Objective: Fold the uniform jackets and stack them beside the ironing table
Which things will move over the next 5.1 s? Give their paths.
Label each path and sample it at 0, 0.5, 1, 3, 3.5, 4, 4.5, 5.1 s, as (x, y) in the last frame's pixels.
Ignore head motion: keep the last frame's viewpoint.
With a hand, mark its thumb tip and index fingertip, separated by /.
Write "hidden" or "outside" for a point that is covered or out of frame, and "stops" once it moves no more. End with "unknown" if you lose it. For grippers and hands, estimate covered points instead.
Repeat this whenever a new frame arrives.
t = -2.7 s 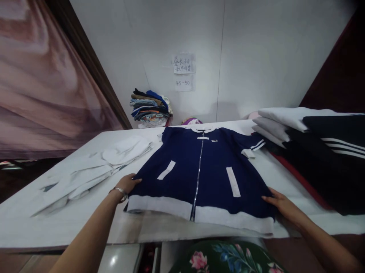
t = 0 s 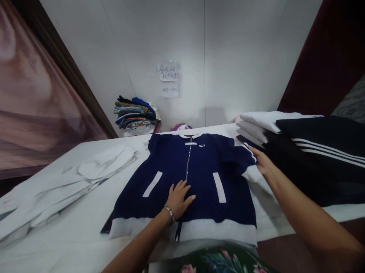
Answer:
navy jacket with white trim: (188, 176) (190, 177) (191, 176) (177, 178) (177, 177) (176, 177) (173, 180) (173, 180)
left hand: (193, 196)/(191, 187) (219, 187)/(214, 179) (205, 160)/(204, 161) (177, 161)/(176, 163) (190, 153)/(189, 153) (189, 165)/(186, 166) (185, 185)/(181, 175) (201, 202)/(197, 188)
right hand: (246, 148)/(245, 151) (216, 179)/(212, 175) (243, 184)/(243, 174) (212, 189)/(208, 183) (217, 200)/(213, 189) (214, 214)/(207, 205) (206, 240)/(197, 219) (201, 187)/(196, 179)

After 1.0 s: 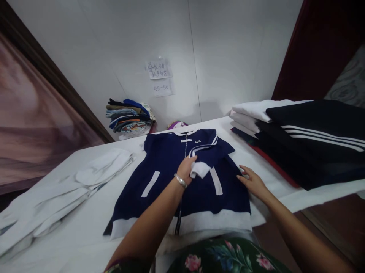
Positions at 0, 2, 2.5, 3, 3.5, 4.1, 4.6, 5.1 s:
navy jacket with white trim: (185, 173) (173, 176) (174, 175) (173, 175) (170, 178) stops
left hand: (199, 156)/(197, 156) (173, 159)/(172, 162) (185, 151)/(185, 150) (186, 162)/(183, 163) (182, 182)/(178, 172) (198, 196)/(194, 184) unknown
right hand: (238, 175)/(238, 165) (208, 183)/(204, 178) (214, 193)/(210, 182) (211, 206)/(204, 199) (204, 231)/(195, 213) (197, 182)/(192, 175) (194, 159)/(198, 152) (199, 199)/(196, 188)

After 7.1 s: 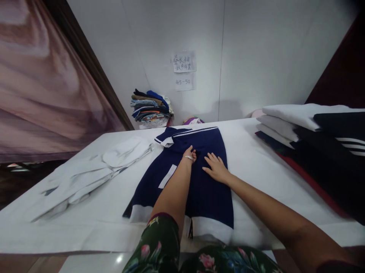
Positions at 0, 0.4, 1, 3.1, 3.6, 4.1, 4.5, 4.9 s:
left hand: (192, 144)/(194, 149) (186, 145)/(185, 144) (179, 141)/(178, 145) (214, 209)/(231, 212) (209, 205)/(220, 196) (207, 219)/(219, 206) (211, 220)/(220, 210) (214, 220)/(222, 210)
right hand: (203, 168)/(204, 158) (200, 169)/(201, 159) (204, 158)/(207, 151) unknown

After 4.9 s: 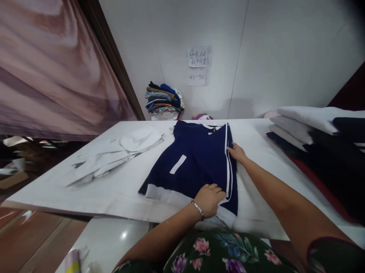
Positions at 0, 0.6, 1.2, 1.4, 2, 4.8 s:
navy jacket with white trim: (197, 164) (197, 163) (197, 165) (197, 164) (199, 161) (230, 150)
left hand: (218, 205)/(226, 198) (228, 212)/(227, 190) (230, 208)/(225, 195) (240, 232)/(230, 200) (207, 200)/(216, 189) (165, 158)/(173, 154)
right hand: (228, 148)/(230, 143) (233, 154)/(232, 148) (224, 162)/(221, 157) (231, 154)/(231, 149) (233, 151)/(235, 145) (282, 170)/(292, 168)

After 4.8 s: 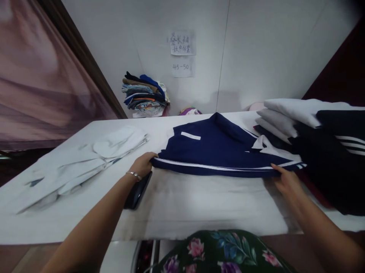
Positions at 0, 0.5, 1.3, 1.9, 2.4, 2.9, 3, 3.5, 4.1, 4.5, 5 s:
navy jacket with white trim: (220, 150) (225, 167) (222, 169) (218, 164) (215, 164) stops
left hand: (149, 164)/(159, 159) (145, 186)/(157, 183) (164, 149)/(164, 151) (167, 146)/(162, 146) (165, 140)/(158, 137) (177, 145)/(170, 142) (178, 145)/(172, 142) (194, 165)/(190, 155) stops

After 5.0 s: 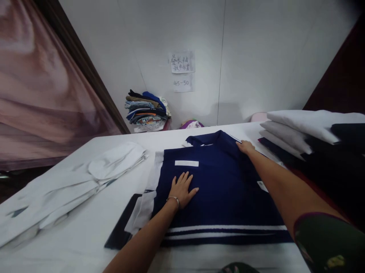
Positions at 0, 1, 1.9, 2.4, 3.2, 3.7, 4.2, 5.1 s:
navy jacket with white trim: (220, 186) (230, 191) (237, 190) (235, 205) (232, 204) (239, 222) (226, 211) (256, 226)
left hand: (198, 188)/(193, 176) (198, 188)/(194, 176) (172, 157)/(173, 155) (168, 187)/(176, 180) (157, 190)/(166, 187) (167, 186)/(177, 177) (214, 197)/(238, 189) outside/(291, 263)
right hand: (236, 142)/(239, 143) (266, 141)/(264, 137) (283, 139)/(283, 131) (302, 182)/(294, 181) (305, 192)/(303, 182) (267, 201)/(268, 201) (272, 223)/(256, 222) unknown

